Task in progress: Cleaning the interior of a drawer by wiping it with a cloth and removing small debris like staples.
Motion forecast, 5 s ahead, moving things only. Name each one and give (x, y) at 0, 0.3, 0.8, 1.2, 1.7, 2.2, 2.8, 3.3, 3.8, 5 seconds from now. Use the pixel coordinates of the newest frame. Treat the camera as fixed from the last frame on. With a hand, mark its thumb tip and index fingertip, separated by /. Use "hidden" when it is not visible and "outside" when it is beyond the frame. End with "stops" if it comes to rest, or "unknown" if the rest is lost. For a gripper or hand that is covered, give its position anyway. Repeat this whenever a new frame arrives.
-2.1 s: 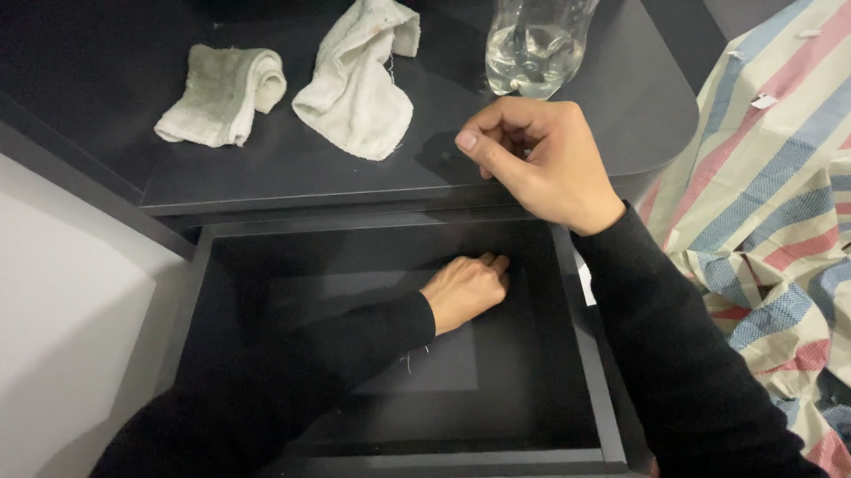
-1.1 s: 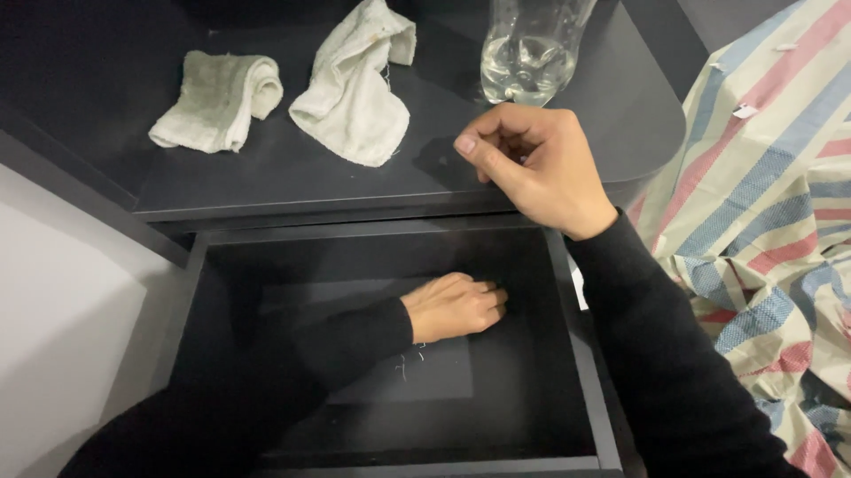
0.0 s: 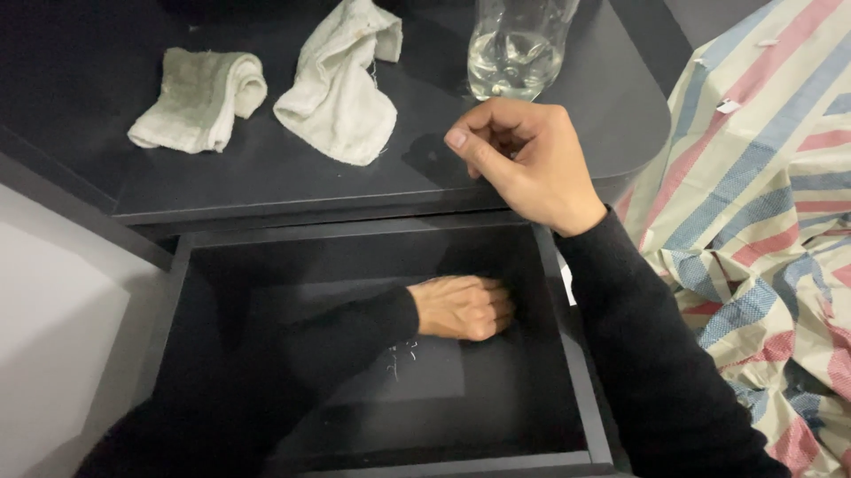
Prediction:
left hand: (506, 316)/(496, 321) (482, 318)/(466, 320) (515, 316)/(502, 316) (513, 320)/(505, 319) (492, 313)/(474, 324) (497, 344)/(479, 346) (529, 378)/(508, 371) (515, 377)/(491, 374) (460, 390)/(437, 386) (416, 319)/(418, 326)

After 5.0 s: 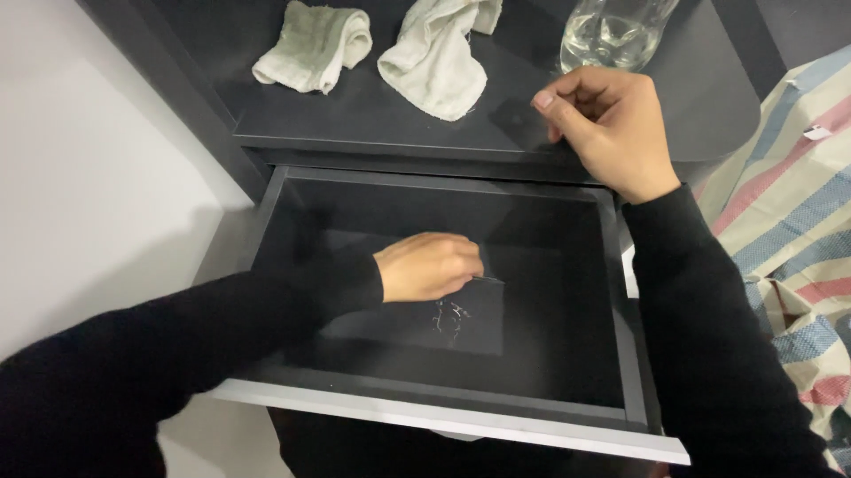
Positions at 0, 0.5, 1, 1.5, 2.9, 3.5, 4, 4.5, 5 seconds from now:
silver utility knife blade: (487, 280) (466, 329) (500, 337) (450, 255) hidden hidden hidden hidden hidden
left hand: (464, 278)/(466, 285) (446, 322)/(445, 331) (484, 332)/(474, 337) (436, 252)/(433, 259) (476, 255)/(478, 267) (514, 255)/(509, 263) (525, 248)/(526, 259) (513, 248)/(517, 261) (523, 251)/(520, 257)

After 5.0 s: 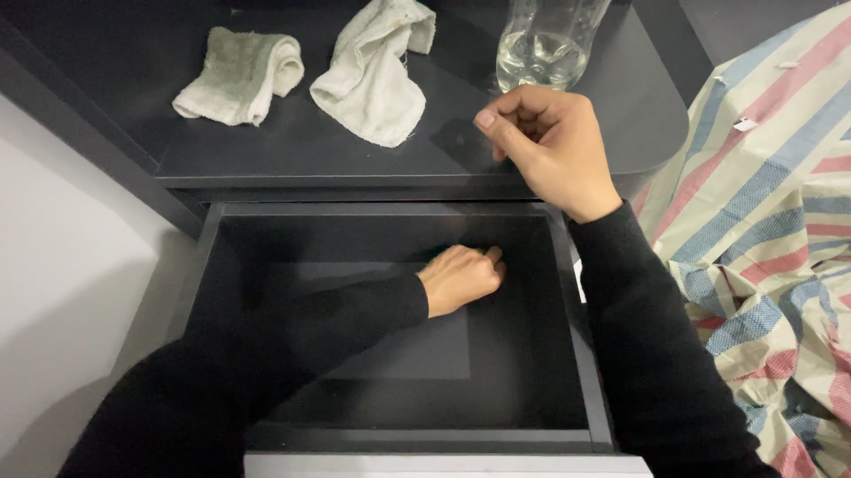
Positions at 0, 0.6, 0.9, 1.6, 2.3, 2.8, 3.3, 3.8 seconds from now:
left hand: (485, 267)/(482, 274) (484, 271)/(484, 280) (479, 282)/(475, 293) (525, 307)/(512, 312) (483, 306)/(461, 311) (514, 334)/(495, 338) (519, 351)/(497, 354) (434, 326)/(415, 329)

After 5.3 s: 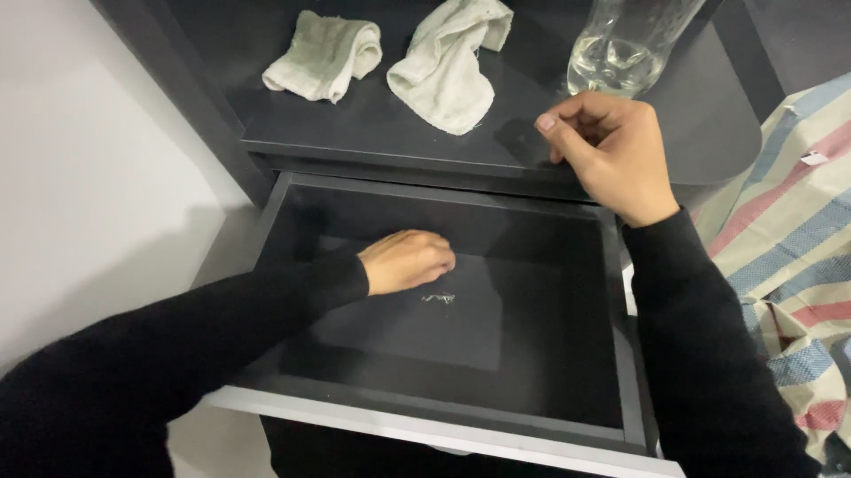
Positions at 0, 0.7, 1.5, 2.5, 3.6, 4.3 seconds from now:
silver utility knife blade: hidden hidden (433, 255) (457, 224) (453, 231) (452, 244)
left hand: (443, 273)/(441, 272) (433, 268)/(432, 267) (425, 250)/(413, 227) (461, 255)/(416, 182) (452, 222)/(386, 154) (392, 201)/(338, 171)
right hand: (544, 116)/(541, 127) (499, 164)/(497, 164) (434, 264)/(420, 277) (466, 239)/(449, 249) (460, 242)/(436, 237) (458, 252)/(447, 256)

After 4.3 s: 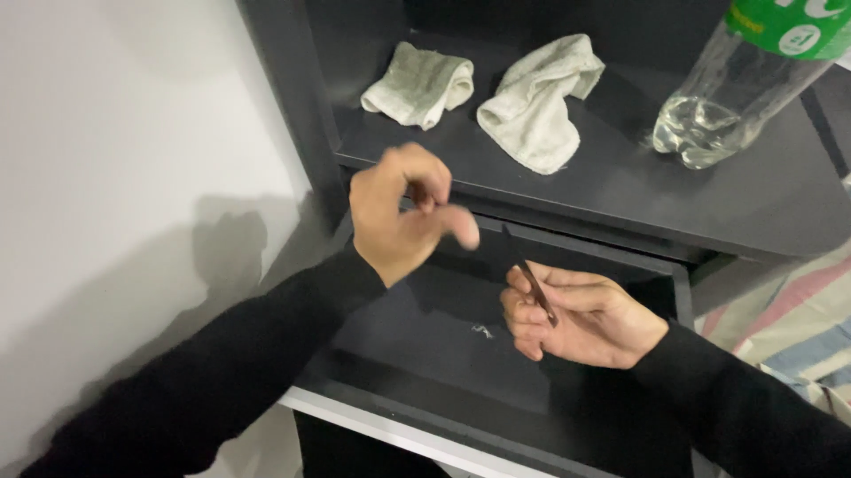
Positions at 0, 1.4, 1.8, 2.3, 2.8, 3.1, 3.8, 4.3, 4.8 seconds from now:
silver utility knife blade: (529, 276) (489, 329) (472, 333) (471, 331) (481, 331) (650, 328) outside (603, 246) (439, 281)
left hand: (490, 228)/(439, 193) (464, 344)/(438, 299) (464, 342)/(436, 302) (459, 343)/(433, 299) (440, 320)/(426, 288) (477, 330)/(464, 306) (672, 313)/(734, 300) (556, 262)/(588, 257) (399, 258)/(410, 256)
right hand: (534, 285)/(522, 287) (496, 328)/(502, 344) (476, 331)/(482, 344) (476, 329)/(481, 343) (494, 329)/(492, 340) (680, 340)/(672, 357) outside (612, 258)/(611, 270) (476, 297)/(474, 294)

